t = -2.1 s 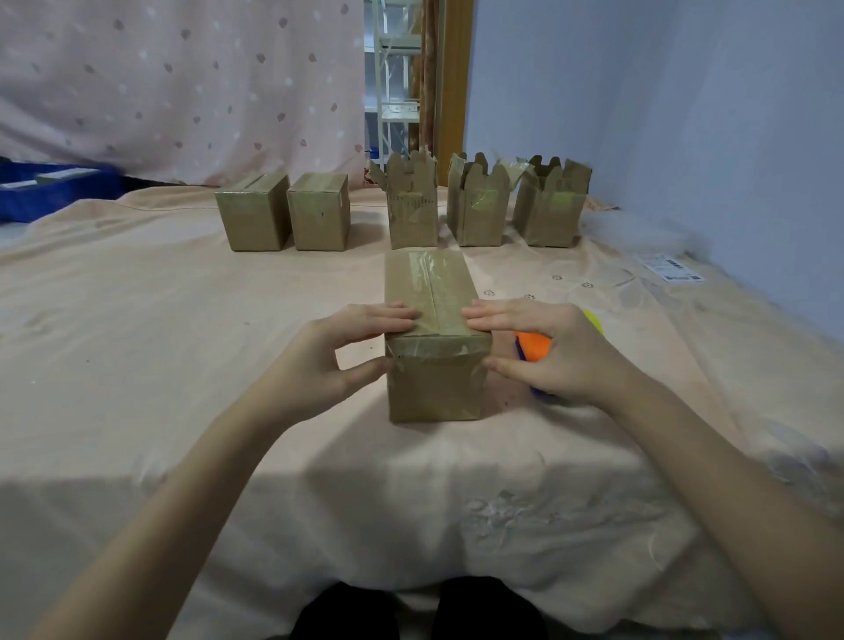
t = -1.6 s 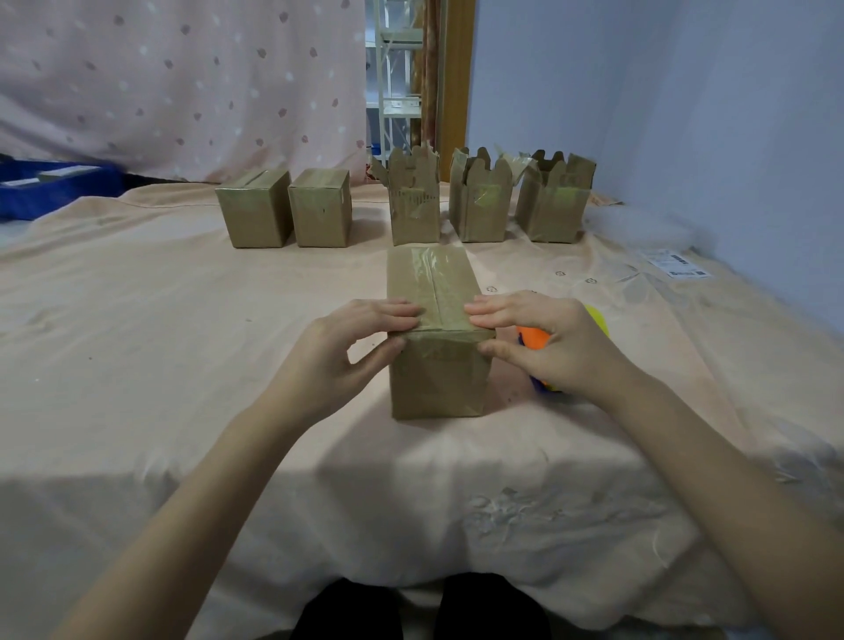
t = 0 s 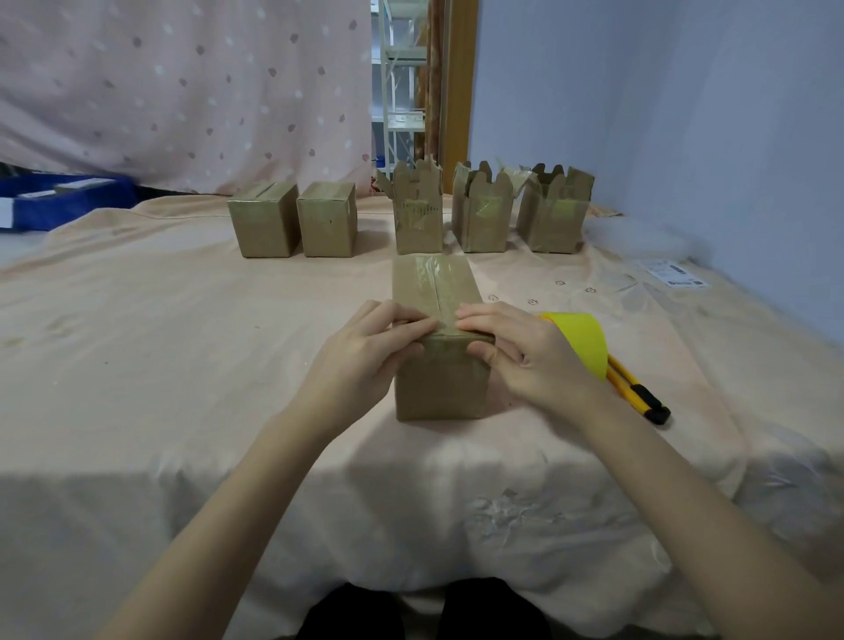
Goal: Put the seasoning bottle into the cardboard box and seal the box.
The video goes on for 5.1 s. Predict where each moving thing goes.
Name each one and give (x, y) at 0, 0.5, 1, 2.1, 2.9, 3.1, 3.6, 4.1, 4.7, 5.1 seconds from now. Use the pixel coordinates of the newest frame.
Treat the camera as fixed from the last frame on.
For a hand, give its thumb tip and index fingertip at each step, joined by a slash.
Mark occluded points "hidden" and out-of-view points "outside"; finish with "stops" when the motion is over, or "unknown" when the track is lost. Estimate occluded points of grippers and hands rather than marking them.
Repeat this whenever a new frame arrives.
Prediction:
taped cardboard box: (440, 339) (439, 337) (441, 340) (433, 317) (432, 346) (431, 345) (458, 342) (472, 333) (470, 339) (471, 345)
blue and orange tape dispenser with yellow roll: (567, 351) (567, 351) (567, 351) (567, 351) (567, 351) (567, 351) (567, 351) (567, 351) (579, 363) (583, 360)
left hand: (415, 336)/(432, 316) (415, 339)/(428, 320) (431, 346)/(433, 320) (476, 367)/(387, 302) (388, 352)/(354, 264) (401, 358)/(329, 336) (428, 289)/(405, 287) (453, 330)/(445, 283) (452, 346)/(449, 304) (505, 383)/(523, 356)
right hand: (468, 338)/(458, 323) (469, 339)/(451, 321) (462, 343)/(453, 323) (442, 257)/(440, 270) (505, 287)/(505, 269) (481, 297)/(479, 282) (490, 309)/(496, 306) (594, 334)/(587, 318) (566, 408)/(567, 358) (561, 395)/(566, 369)

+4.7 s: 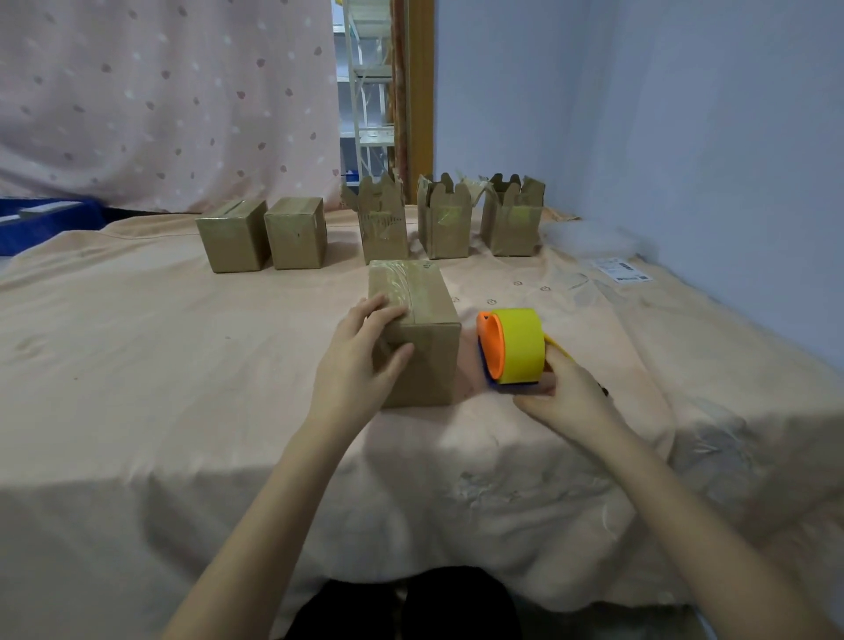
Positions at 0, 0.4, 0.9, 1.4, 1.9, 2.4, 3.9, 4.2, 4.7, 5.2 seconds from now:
blue and orange tape dispenser with yellow roll: (510, 348) (516, 347) (527, 289) (501, 297) (518, 287) (492, 281) (489, 306) (482, 314) (561, 305) (566, 275)
left hand: (406, 343)/(402, 305) (450, 371)/(466, 346) (499, 333)/(493, 299) (479, 289)/(492, 247) (396, 282)/(423, 256) (415, 304)/(441, 328) (406, 293)/(407, 341) (406, 309)/(410, 344) (302, 303)/(321, 339) (345, 293)/(356, 335)
right hand: (515, 395)/(515, 349) (511, 384)/(515, 360) (512, 316)/(511, 273) (478, 357)/(466, 276) (498, 310)/(542, 257) (498, 282)/(552, 250) (481, 295)/(573, 275) (467, 307)/(562, 283) (552, 298)/(631, 268) (524, 291)/(587, 245)

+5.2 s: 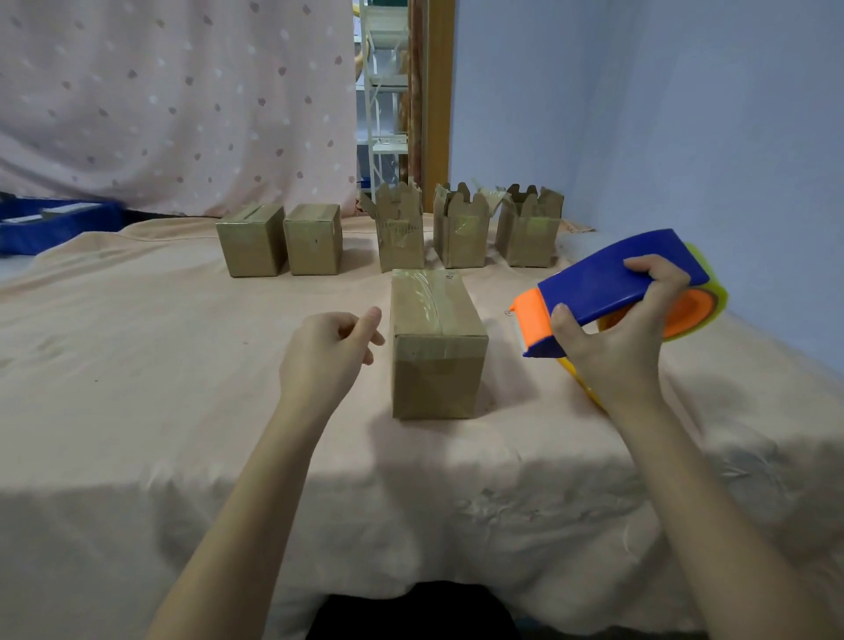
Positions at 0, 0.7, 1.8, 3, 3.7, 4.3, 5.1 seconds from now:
blue and orange tape dispenser with yellow roll: (620, 294) (607, 285) (585, 295) (573, 302) (584, 311) (601, 312) (628, 313)
left hand: (371, 301)/(381, 345) (371, 297)/(378, 338) (373, 319)/(382, 356) (423, 372)/(397, 300) (460, 356)/(458, 321) (465, 345)/(465, 321) (459, 344)/(465, 322)
right hand: (553, 305)/(622, 261) (535, 303)/(595, 245) (524, 310)/(575, 253) (512, 319)/(562, 262) (531, 310)/(585, 273) (577, 291)/(622, 281) (603, 286)/(651, 281)

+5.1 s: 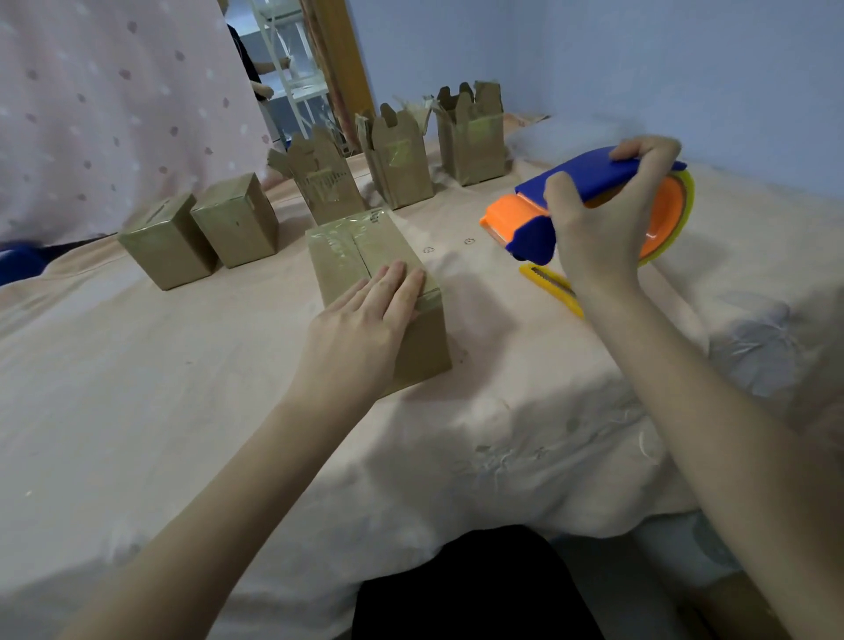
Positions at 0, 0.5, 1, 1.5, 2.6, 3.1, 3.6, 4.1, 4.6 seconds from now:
taped cardboard box: (380, 301) (383, 300) (381, 298) (379, 297) (383, 299) (380, 301) (381, 303) (361, 324) (353, 326)
blue and orange tape dispenser with yellow roll: (589, 206) (522, 240) (508, 276) (513, 231) (512, 291) stops
left hand: (400, 304)/(405, 273) (406, 298)/(406, 266) (402, 299)/(406, 267) (407, 306)/(399, 255) (404, 313)/(409, 258) (332, 283)/(306, 249) (381, 323)/(318, 279) (342, 362)/(294, 311) (308, 357)/(310, 310)
right hand: (551, 181)/(609, 156) (456, 257)/(494, 196) (444, 282)/(467, 232) (465, 229)/(484, 141) (542, 331)/(525, 262) (442, 282)/(432, 231) (454, 293)/(443, 299) (417, 315)/(388, 321) (428, 322)/(390, 298)

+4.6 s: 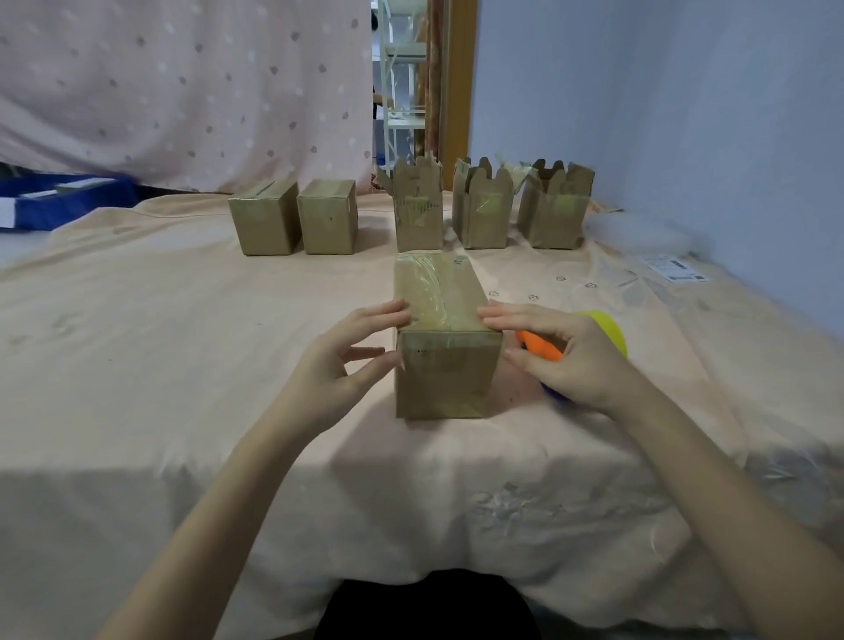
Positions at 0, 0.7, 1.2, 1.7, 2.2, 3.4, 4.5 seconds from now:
taped cardboard box: (444, 337) (443, 334) (443, 335) (443, 334) (445, 334) (441, 336) (400, 320)
left hand: (394, 351)/(412, 312) (417, 352)/(411, 326) (399, 307)/(415, 327) (435, 341)/(411, 332) (431, 340)/(416, 313) (413, 341)/(420, 324) (441, 251)/(375, 254)
right hand: (503, 355)/(481, 323) (481, 350)/(480, 328) (489, 326)/(481, 334) (474, 343)/(483, 332) (445, 339)/(479, 328) (496, 338)/(477, 331) (456, 292)/(451, 280)

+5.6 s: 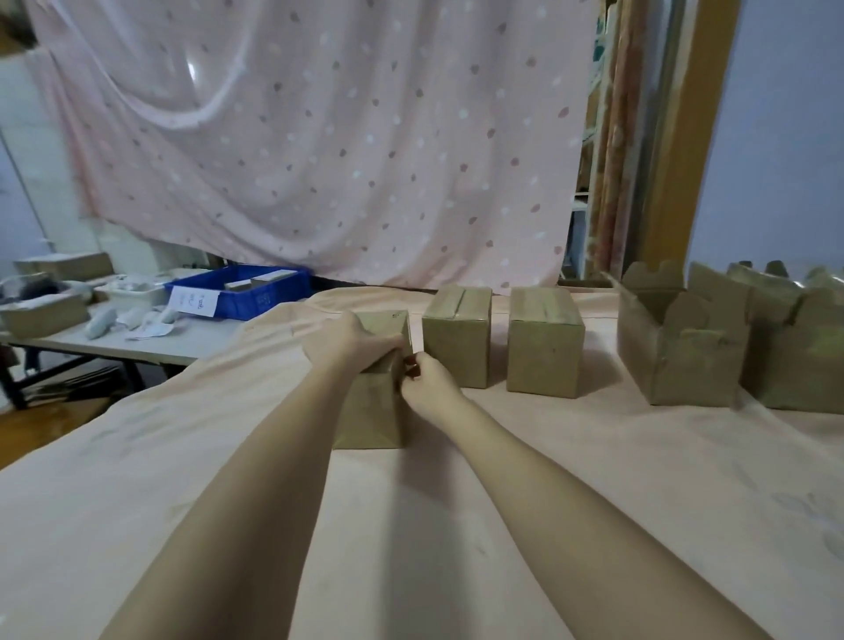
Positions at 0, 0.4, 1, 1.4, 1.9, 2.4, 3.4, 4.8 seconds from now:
taped cardboard box: (369, 380) (370, 376) (369, 355) (378, 341) (383, 341) stops
sealed cardboard box: (458, 335) (458, 335) (456, 335) (458, 333) (461, 345) (462, 346) (476, 373) (678, 486)
sealed cardboard box: (545, 340) (545, 340) (545, 340) (545, 340) (545, 340) (545, 341) (618, 382) outside
left hand: (404, 336)/(364, 347) (370, 337)/(312, 323) (399, 366)/(321, 329) (402, 352)/(340, 324) (406, 351)/(343, 318) (424, 340)/(397, 297) (525, 360)/(470, 343) (414, 376)/(376, 352)
right hand: (405, 375)/(400, 374) (401, 400)/(394, 388) (425, 337)/(439, 307) (419, 326)/(462, 304) (419, 337)/(463, 315) (505, 318)/(557, 304) (586, 355)/(630, 322) (594, 448)/(651, 404)

